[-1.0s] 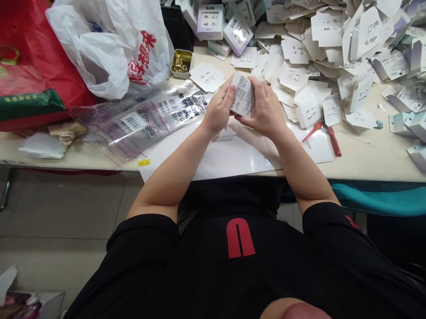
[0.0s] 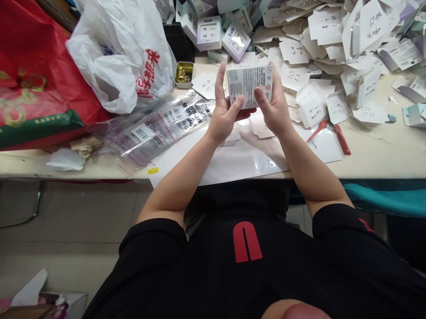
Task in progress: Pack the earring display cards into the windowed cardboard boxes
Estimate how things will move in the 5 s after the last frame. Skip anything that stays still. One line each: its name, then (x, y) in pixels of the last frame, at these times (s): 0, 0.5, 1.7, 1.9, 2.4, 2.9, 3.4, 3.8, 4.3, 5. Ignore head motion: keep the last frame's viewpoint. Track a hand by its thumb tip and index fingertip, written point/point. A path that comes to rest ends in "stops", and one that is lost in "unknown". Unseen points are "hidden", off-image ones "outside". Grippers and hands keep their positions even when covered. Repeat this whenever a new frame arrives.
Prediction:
teal and purple windowed kids box: (250, 86) (260, 94) stops
left hand: (243, 91)/(218, 62) (252, 107)/(243, 81) (256, 123)/(248, 77) (256, 123)/(248, 76) (259, 124)/(248, 69) (254, 125)/(233, 73) (254, 126)/(235, 73) (254, 124)/(234, 74) (254, 124)/(238, 73) (256, 121)/(225, 73)
right hand: (253, 91)/(266, 55) (275, 69)/(269, 75) (275, 75)/(266, 94) (275, 75)/(266, 94) (276, 76)/(269, 95) (279, 72)/(269, 94) (277, 73)/(270, 95) (276, 74)/(269, 94) (275, 73)/(269, 96) (283, 75)/(268, 94)

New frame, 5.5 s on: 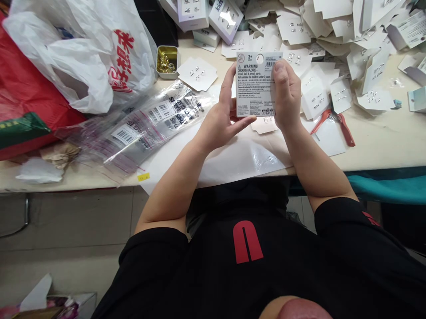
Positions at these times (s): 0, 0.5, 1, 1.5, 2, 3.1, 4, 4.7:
teal and purple windowed kids box: (257, 84) (257, 86) (258, 86) (258, 87) (258, 87) (261, 73) (261, 77) (236, 79)
left hand: (254, 118)/(229, 62) (254, 119)/(228, 60) (253, 122)/(231, 62) (253, 126)/(232, 64) (252, 124)/(233, 64) (253, 114)/(227, 56) (255, 116)/(230, 52) (231, 104)/(217, 65)
right hand: (280, 59)/(268, 83) (277, 56)/(268, 84) (311, 46)/(257, 82) (319, 52)/(254, 70) (322, 41)/(248, 65) (257, 57)/(235, 70) (288, 41)/(236, 75) (244, 77)/(247, 90)

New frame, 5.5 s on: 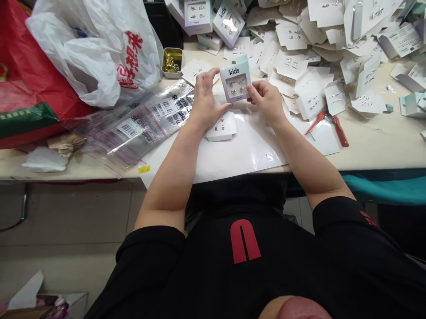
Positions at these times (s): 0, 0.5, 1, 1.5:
teal and purple windowed kids box: (236, 80) (230, 72) (238, 79) (236, 82)
left hand: (237, 108)/(220, 69) (222, 72)/(221, 65) (230, 79)/(225, 61) (238, 98)/(229, 63)
right hand: (246, 83)/(246, 90) (244, 79)/(245, 75) (242, 80)/(243, 90) (239, 83)/(242, 92)

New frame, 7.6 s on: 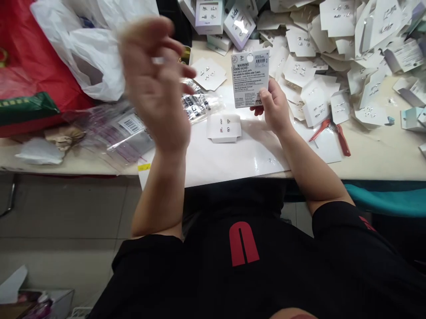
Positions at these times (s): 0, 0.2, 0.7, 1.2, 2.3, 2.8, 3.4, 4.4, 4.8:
teal and purple windowed kids box: (250, 79) (253, 77) (253, 79) (252, 79) (251, 81) (256, 86) (256, 87) (246, 92) (247, 92)
left hand: (187, 54)/(193, 45) (230, 62)/(230, 66) (235, 97)/(243, 84) (237, 95)/(243, 90) (239, 95)/(242, 91) (244, 101)/(246, 96) (246, 100)/(246, 97) (241, 96)/(242, 95) (241, 97)/(243, 94)
right hand: (256, 81)/(254, 90) (259, 80)/(255, 88) (262, 84)/(254, 88) (260, 83)/(254, 91) (257, 84)/(255, 92) (249, 88)/(253, 93) (250, 86)/(252, 95) (244, 92)/(243, 100) (245, 91)/(243, 102)

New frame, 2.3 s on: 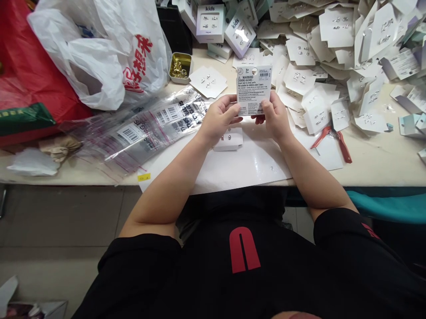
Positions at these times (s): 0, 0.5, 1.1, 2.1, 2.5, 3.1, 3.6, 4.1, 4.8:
teal and purple windowed kids box: (254, 90) (258, 95) (258, 96) (248, 101) (250, 101) (250, 101) (251, 102) (250, 101) hidden
left hand: (241, 104)/(244, 100) (247, 109)/(248, 105) (249, 109)/(248, 105) (243, 105)/(244, 103) (244, 106)/(246, 104) (244, 106)/(247, 103) (243, 105)/(244, 102) (243, 103)/(245, 102) (210, 70)/(216, 82)
right hand: (260, 94)/(256, 100) (252, 98)/(254, 101) (253, 96)/(253, 103) (248, 102)/(245, 109) (249, 101)/(245, 111) (249, 101)/(245, 110) (248, 103)/(244, 109) (247, 102)/(247, 107) outside/(230, 19)

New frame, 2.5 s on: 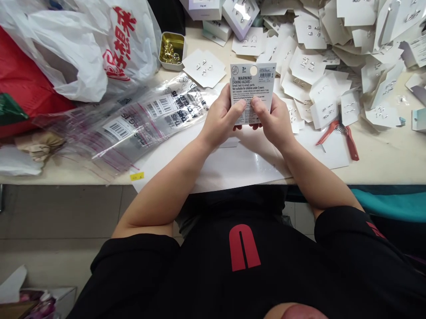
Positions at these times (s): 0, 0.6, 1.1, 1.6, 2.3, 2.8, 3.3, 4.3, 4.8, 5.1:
white earring display card: (230, 143) (230, 143) (230, 143) (230, 143) (230, 143) (224, 124) (235, 87) (242, 121) stops
left hand: (245, 98)/(247, 95) (245, 98)/(248, 93) (244, 96)/(245, 92) (244, 94)/(246, 93) (204, 53)/(213, 69) (185, 43)/(205, 61) (230, 78)/(222, 66) (232, 93)/(235, 98) stops
right hand: (251, 92)/(246, 103) (251, 92)/(246, 102) (250, 94)/(245, 101) (249, 93)/(248, 98) outside (233, 143)/(226, 101) (234, 110)/(245, 66) (378, 72)/(362, 77) (339, 79)/(349, 83) (354, 82)/(358, 91)

